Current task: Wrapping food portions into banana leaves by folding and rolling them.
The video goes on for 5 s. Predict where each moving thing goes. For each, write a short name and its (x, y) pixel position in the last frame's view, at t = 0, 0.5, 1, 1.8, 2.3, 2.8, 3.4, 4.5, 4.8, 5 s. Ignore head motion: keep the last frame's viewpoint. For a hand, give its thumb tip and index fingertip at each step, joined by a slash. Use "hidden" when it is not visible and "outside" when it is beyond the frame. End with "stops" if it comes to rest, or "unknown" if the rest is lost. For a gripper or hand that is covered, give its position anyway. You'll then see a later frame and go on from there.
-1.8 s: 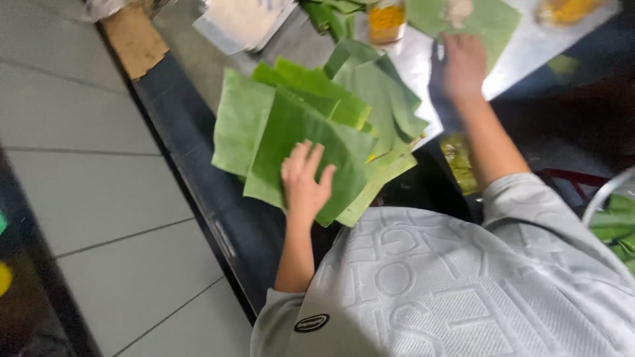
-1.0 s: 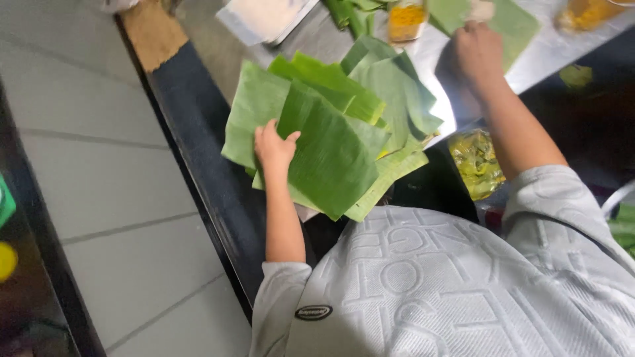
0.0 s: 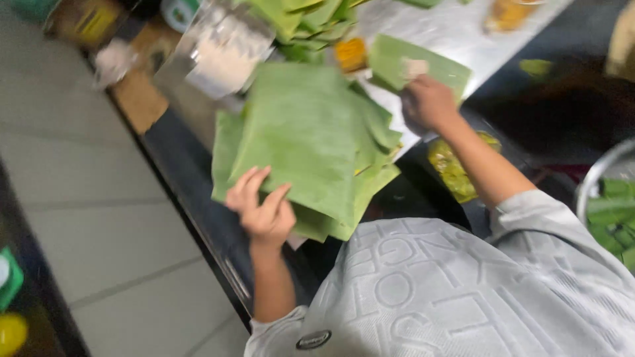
small banana leaf with filling: (419, 69) (414, 72) (338, 97) (309, 132) (317, 137) (327, 142) (313, 116) (320, 91) stops
large banana leaf sheet: (298, 139) (331, 161) (308, 163) (308, 113) (293, 125) (300, 126) (304, 139) (313, 136) (311, 136) (295, 125)
left hand: (271, 193)/(289, 189) (298, 209)/(298, 207) (371, 187)/(351, 197) (267, 130)/(262, 129) (308, 182)/(298, 163) (294, 177)/(298, 173) (266, 127)/(238, 113) (264, 130)/(257, 142) (250, 128)/(254, 133) (241, 117)/(244, 119)
right hand: (405, 98)/(406, 92) (424, 72)/(420, 77) (347, 103)/(345, 108) (322, 142)/(329, 145) (327, 155)/(334, 154) (335, 170)/(333, 161) (329, 111)/(332, 115) (347, 89)/(349, 92) stops

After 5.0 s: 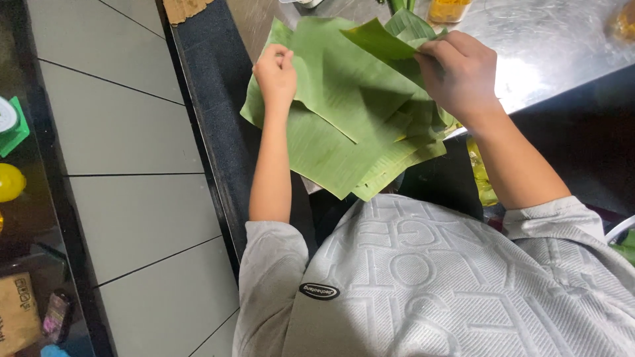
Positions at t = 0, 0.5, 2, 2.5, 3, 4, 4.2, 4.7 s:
small banana leaf with filling: (387, 45) (391, 31) (367, 120) (373, 110) (378, 97) (363, 108) stops
large banana leaf sheet: (342, 77) (315, 89) (363, 70) stops
left hand: (287, 55)/(290, 57) (233, 70)/(230, 52) (344, 146)/(345, 145) (350, 108)/(347, 116) (346, 101)/(344, 103) (352, 102)/(346, 106) (353, 105)/(345, 108) (358, 105)/(345, 106)
right hand: (420, 47)/(422, 52) (421, 27)/(423, 39) (400, 130)/(399, 129) (409, 96)/(419, 108) (354, 130)/(356, 103) (351, 126)/(357, 105) (354, 124)/(358, 106) (358, 123)/(362, 103)

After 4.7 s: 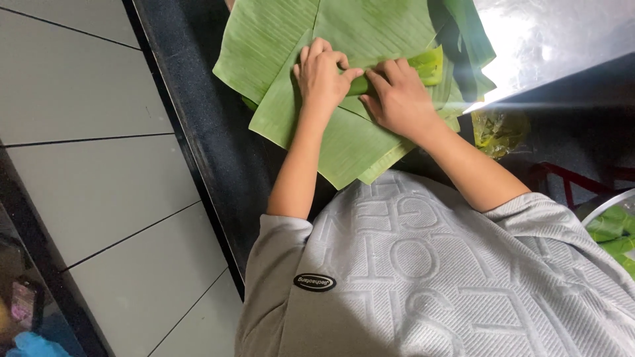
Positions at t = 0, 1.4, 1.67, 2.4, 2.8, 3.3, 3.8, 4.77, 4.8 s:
left hand: (361, 71)/(346, 72) (342, 96)/(347, 90) (329, 86)/(331, 81) (328, 92)/(329, 86) (416, 107)/(397, 68) (397, 109)/(365, 72) (357, 123)/(334, 84) (352, 113)/(334, 84) (350, 112)/(333, 84)
right hand: (363, 96)/(369, 72) (402, 88)/(399, 79) (406, 62)/(409, 60) (382, 113)/(398, 61) (392, 108)/(396, 64) (384, 112)/(398, 63) (355, 109)/(365, 64) (378, 110)/(390, 65) (381, 109)/(393, 65)

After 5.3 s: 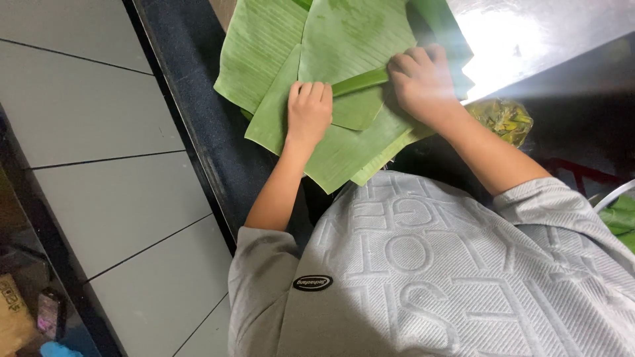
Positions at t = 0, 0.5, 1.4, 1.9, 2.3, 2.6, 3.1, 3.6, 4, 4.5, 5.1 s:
small banana leaf with filling: (360, 81) (359, 85) (356, 96) (363, 102) (357, 105) (347, 99) (347, 81) (348, 84) (356, 77) (353, 79) (330, 90)
left hand: (317, 91)/(327, 88) (317, 92)/(327, 89) (370, 141)/(360, 113) (354, 93)/(357, 91) (351, 92)/(349, 96) (357, 104)/(356, 88) (343, 80)/(347, 75) (355, 96)/(350, 72) (348, 85)/(347, 72) (351, 90)/(354, 73) (348, 93)/(353, 79)
right hand: (400, 66)/(394, 68) (389, 66)/(392, 72) (381, 100)/(380, 76) (369, 92)/(360, 89) (365, 113)/(358, 98) (359, 98)/(358, 89) (354, 79)/(359, 62) (357, 90)/(351, 76) (381, 75)/(381, 78) (370, 52)/(397, 71) (348, 82)/(361, 52)

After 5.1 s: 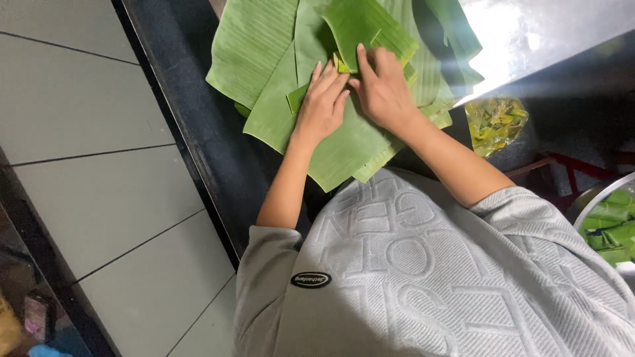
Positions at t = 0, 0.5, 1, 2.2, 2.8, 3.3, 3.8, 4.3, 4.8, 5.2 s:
small banana leaf with filling: (327, 85) (312, 95) (305, 98) (331, 87) (339, 86) stops
large banana leaf sheet: (352, 35) (338, 33) (329, 36) (333, 44) (334, 42) (334, 45) (336, 42) (334, 44) (336, 55) (337, 54)
left hand: (346, 89)/(351, 73) (344, 86)/(355, 77) (341, 86)/(353, 79) (314, 82)/(319, 96) (325, 101)/(329, 83) (311, 91)/(309, 80) (315, 98)/(324, 80) (322, 100)/(325, 80) (316, 92)/(322, 84) (320, 83)/(322, 75)
right hand: (347, 77)/(360, 45) (353, 77)/(353, 45) (338, 48)/outside (355, 87)/(345, 74) (356, 90)/(355, 79) (355, 92)/(352, 77) (357, 91)/(353, 82) (359, 95)/(352, 81) (358, 77)/(355, 72) (356, 79)/(353, 69)

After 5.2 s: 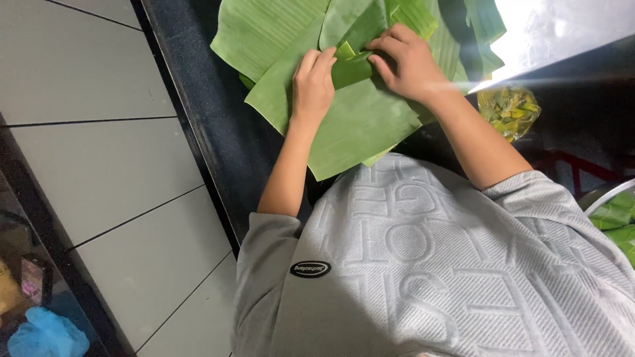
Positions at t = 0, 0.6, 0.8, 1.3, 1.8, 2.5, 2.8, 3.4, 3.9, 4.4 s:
small banana leaf with filling: (349, 67) (346, 96) (341, 90) (329, 87) (330, 88) (331, 87) (332, 88) (329, 85) (348, 78) (354, 79)
large banana leaf sheet: (353, 28) (357, 46) (354, 42) (344, 37) (345, 38) (346, 37) (348, 36) (342, 39) (348, 37) (346, 36)
left hand: (331, 59)/(335, 51) (328, 99)/(324, 121) (323, 94)/(316, 107) (387, 110)/(369, 64) (389, 107)/(365, 64) (385, 107)/(362, 63) (384, 108)/(355, 62) (316, 92)/(323, 102) (321, 84)/(318, 78) (343, 92)/(334, 78)
right hand: (371, 56)/(368, 45) (375, 97)/(382, 80) (400, 71)/(404, 46) (392, 62)/(397, 41) (393, 63)/(396, 52) (392, 64)/(402, 63) (385, 67)/(409, 72) (386, 69)/(400, 67) (385, 65)/(403, 69) (383, 70)/(380, 49)

